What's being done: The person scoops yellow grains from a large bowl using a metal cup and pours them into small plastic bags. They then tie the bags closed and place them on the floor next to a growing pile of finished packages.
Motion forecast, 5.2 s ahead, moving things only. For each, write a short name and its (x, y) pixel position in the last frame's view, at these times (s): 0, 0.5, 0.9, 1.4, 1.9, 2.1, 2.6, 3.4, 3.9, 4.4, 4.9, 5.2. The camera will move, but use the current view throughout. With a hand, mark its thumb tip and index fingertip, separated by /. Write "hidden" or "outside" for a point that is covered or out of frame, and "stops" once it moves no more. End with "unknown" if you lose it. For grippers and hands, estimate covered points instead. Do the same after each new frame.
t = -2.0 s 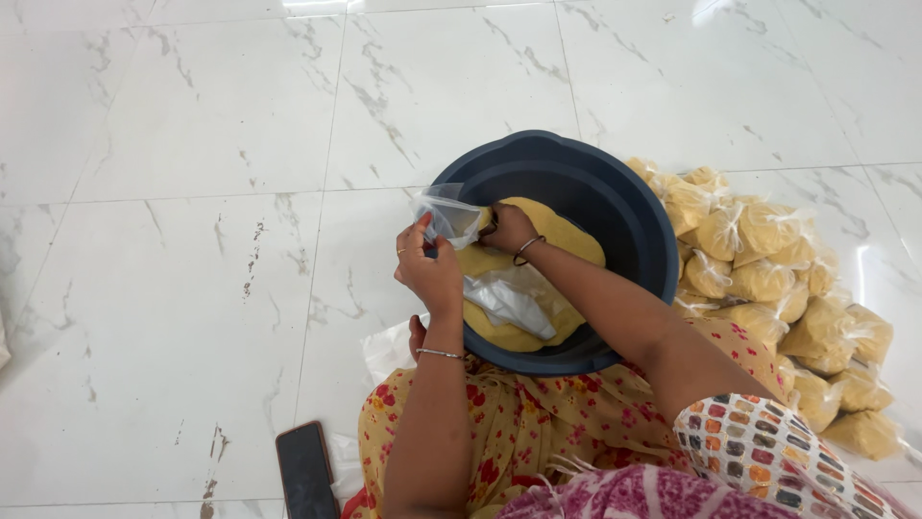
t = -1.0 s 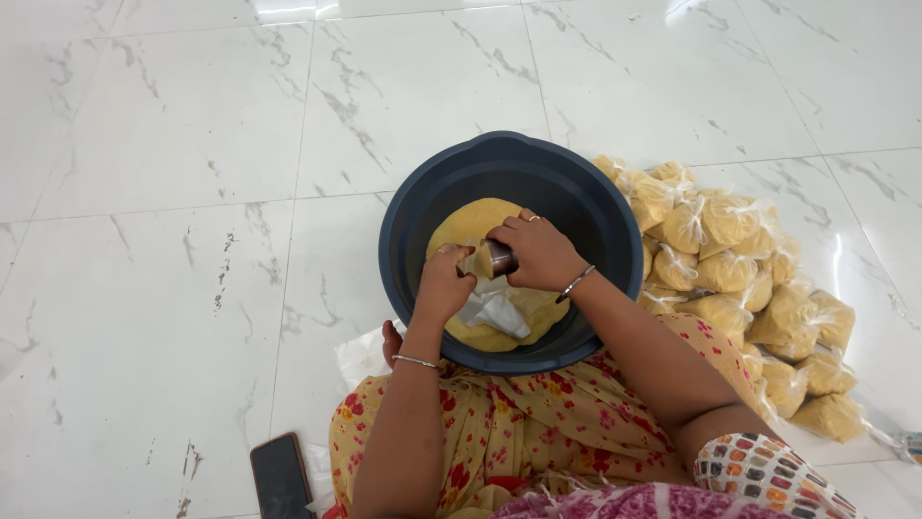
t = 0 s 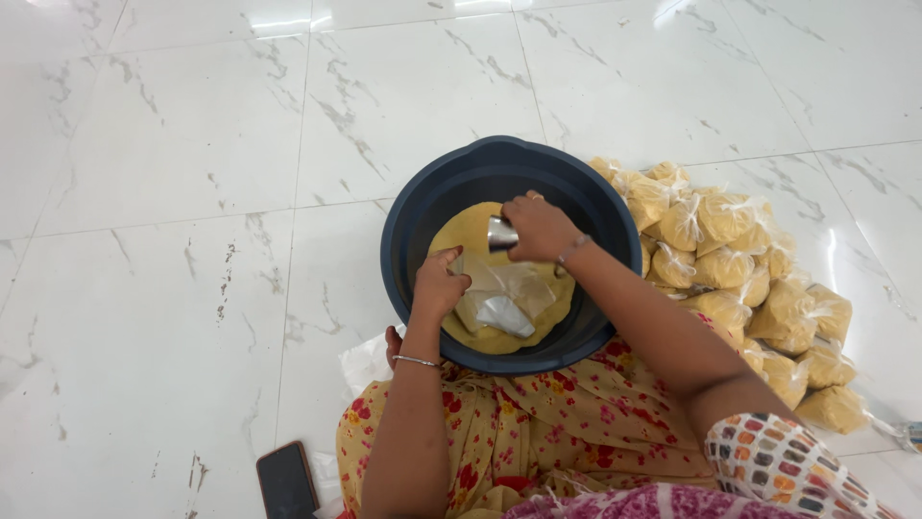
small metal cup: (503, 234) (481, 236) (478, 212) (479, 256) (476, 264) (478, 261) (551, 236) stops
small clear plastic bag: (475, 274) (466, 276) (469, 273) (465, 282) (461, 294) (463, 295) (476, 273) (482, 265) (483, 285) (481, 273) (485, 281) (488, 286)
left hand: (465, 281)/(459, 249) (463, 280)/(450, 249) (462, 282)/(451, 249) (461, 284)/(452, 248) (461, 287)/(456, 255) (459, 287)/(452, 256) (463, 296)/(471, 255) (465, 299)/(467, 299) (476, 268)/(467, 285) (482, 267)/(463, 285) (486, 274)/(472, 287) (493, 278)/(477, 289)
right hand: (514, 255)/(508, 219) (483, 250)/(489, 227) (485, 236)/(476, 205) (497, 272)/(473, 240) (492, 259)/(457, 250) (494, 269)/(464, 245) (479, 278)/(477, 254) (489, 232)/(483, 224) (501, 248)/(498, 245) (504, 232)/(479, 221) (498, 229)/(502, 224) (504, 254)/(501, 243)

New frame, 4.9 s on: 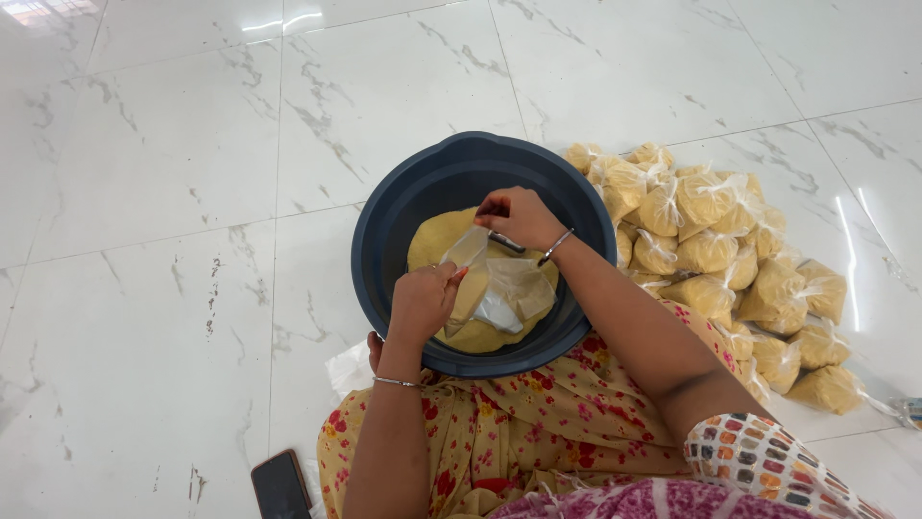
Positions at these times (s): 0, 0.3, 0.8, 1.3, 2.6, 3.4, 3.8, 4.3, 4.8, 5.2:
small clear plastic bag: (465, 277) (469, 281) (469, 261) (445, 273) (483, 275) (485, 279) (474, 274) (474, 275) (477, 276) (485, 261)
left hand: (463, 270)/(451, 284) (471, 274)/(457, 285) (438, 247)/(448, 269) (429, 247)/(437, 250) (470, 258)/(470, 263) (464, 262)/(465, 264) (466, 262)/(460, 265) (463, 259)/(450, 261) (463, 262)/(458, 265) (494, 263)/(492, 246)
right hand: (476, 222)/(480, 216) (484, 247)/(481, 236) (490, 218)/(479, 213) (465, 276)/(452, 272) (481, 245)/(475, 241) (478, 266)/(465, 234) (474, 261)/(466, 234) (473, 259)/(472, 245) (472, 258)/(468, 251) (485, 231)/(488, 230)

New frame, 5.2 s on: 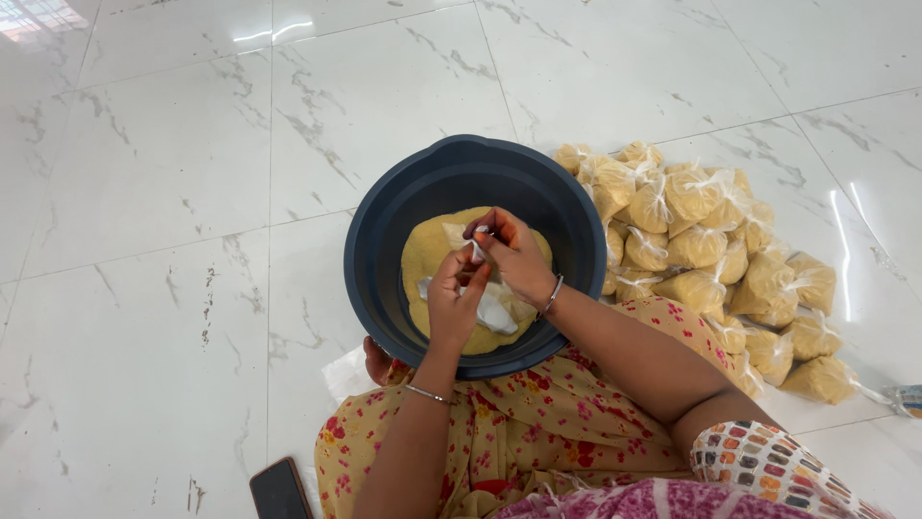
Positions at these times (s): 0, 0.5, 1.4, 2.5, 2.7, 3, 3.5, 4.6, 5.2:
small clear plastic bag: (477, 265) (493, 256) (498, 222) hidden hidden hidden hidden hidden hidden
small clear plastic bag: (525, 293) (525, 293) (525, 293) (525, 293) (525, 293) (494, 291) (446, 289) (437, 250) (459, 242)
left hand: (486, 267)/(484, 250) (497, 274)/(489, 274) (472, 266)/(478, 259) (377, 246)/(379, 249) (382, 244)/(386, 248) (392, 247)/(396, 248) (453, 279)/(448, 270) (401, 250)/(408, 248) (415, 253)/(417, 253)
right hand: (476, 235)/(479, 235) (495, 216)/(496, 217) (521, 196)/(523, 194) (626, 161)/(620, 153) (458, 259)/(447, 256) (461, 262)/(455, 261) (480, 247)/(491, 236) (503, 229)/(502, 223) (514, 210)/(532, 209)

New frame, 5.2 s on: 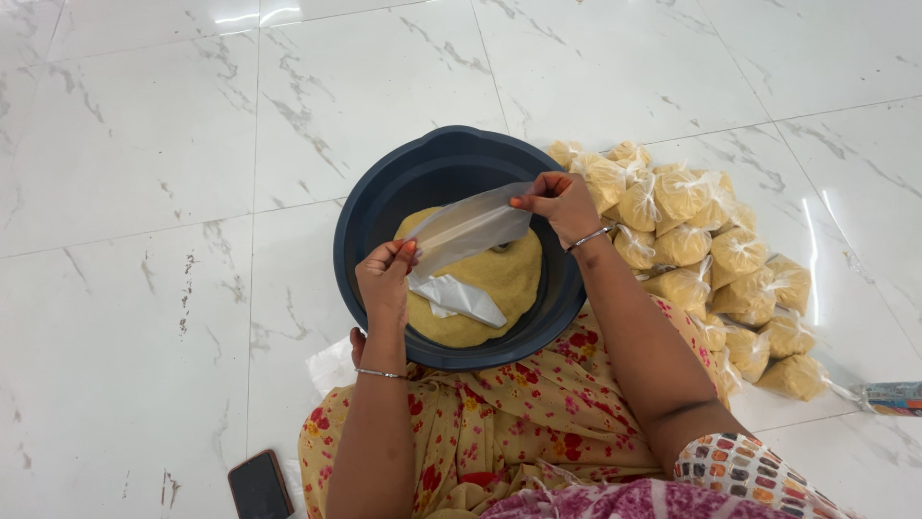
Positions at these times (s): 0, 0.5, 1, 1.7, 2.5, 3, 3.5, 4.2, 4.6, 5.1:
small clear plastic bag: (467, 228) (460, 257) (461, 268) (411, 237) (465, 273) (454, 255) (451, 268) (451, 277) (441, 245) (429, 233)
left hand: (413, 242)/(415, 242) (422, 245)/(410, 263) (452, 258)/(437, 267) (440, 252)/(425, 256) (454, 258)/(439, 256) (470, 253)/(455, 285) (458, 250)/(459, 263) (457, 255)/(457, 260) (440, 251)/(442, 253) (439, 267)/(448, 263)
right hand: (514, 202)/(532, 201) (494, 214)/(503, 207) (453, 262)/(440, 227) (660, 499)/(625, 490) (476, 256)/(486, 248) (475, 254)/(496, 248) (467, 267)/(483, 258) (468, 255)/(474, 251) (481, 239)/(482, 232) (489, 266)/(465, 228)

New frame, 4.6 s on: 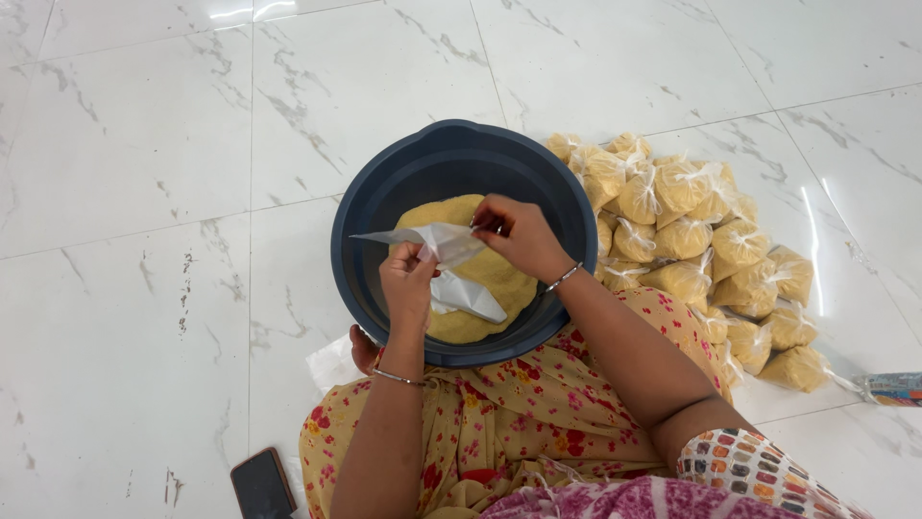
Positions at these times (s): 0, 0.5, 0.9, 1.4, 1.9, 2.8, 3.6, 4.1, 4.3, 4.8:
small metal cup: (483, 222) (483, 222) (483, 222) (491, 232) (478, 227) (451, 218) (470, 267) stops
small clear plastic bag: (435, 242) (422, 230) (437, 245) (426, 234) (411, 233) (440, 265) (452, 279) (461, 290) stops
left hand: (434, 248)/(436, 250) (433, 264)/(442, 260) (419, 256)/(417, 240) (408, 252)/(414, 237) (392, 252)/(395, 239) (418, 270)/(433, 252) (443, 285)/(446, 257) (458, 291)/(451, 250) stops
right hand: (475, 235)/(475, 228) (484, 262)/(459, 224) (476, 272)/(440, 230) (499, 237)/(502, 215) (503, 263)/(500, 238) (468, 237)/(455, 207) (478, 293)/(466, 249) (488, 274)/(466, 251) (491, 274)/(461, 254) (486, 263)/(461, 246)

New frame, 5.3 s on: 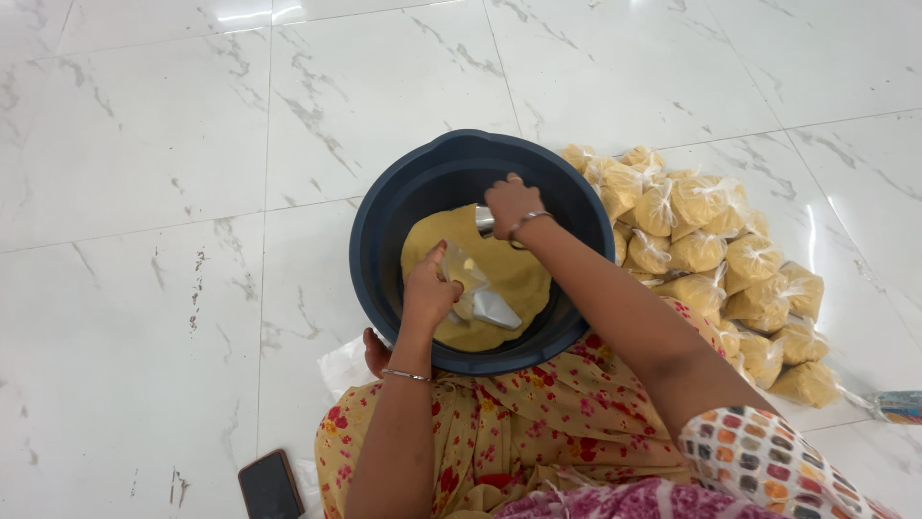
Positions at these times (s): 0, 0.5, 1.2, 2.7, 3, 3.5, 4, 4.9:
small metal cup: (488, 221) (487, 219) (483, 216) (496, 244) (481, 244) stops
small clear plastic bag: (462, 274) (435, 261) (449, 264) (458, 281) (453, 290) (452, 274) (472, 285) (457, 265)
left hand: (457, 288)/(442, 240) (434, 279)/(405, 229) (446, 279)/(423, 228) (453, 293)/(439, 243) (450, 290)/(433, 241) (431, 266)/(425, 236) (426, 285)/(433, 274) (406, 251)/(421, 251)
right hand: (498, 232)/(496, 205) (460, 261)/(455, 241) (484, 242)/(480, 198) (510, 255)/(486, 221) (479, 293)/(458, 267) (463, 275)/(466, 271) (486, 271)/(477, 268) (489, 268)/(486, 261)

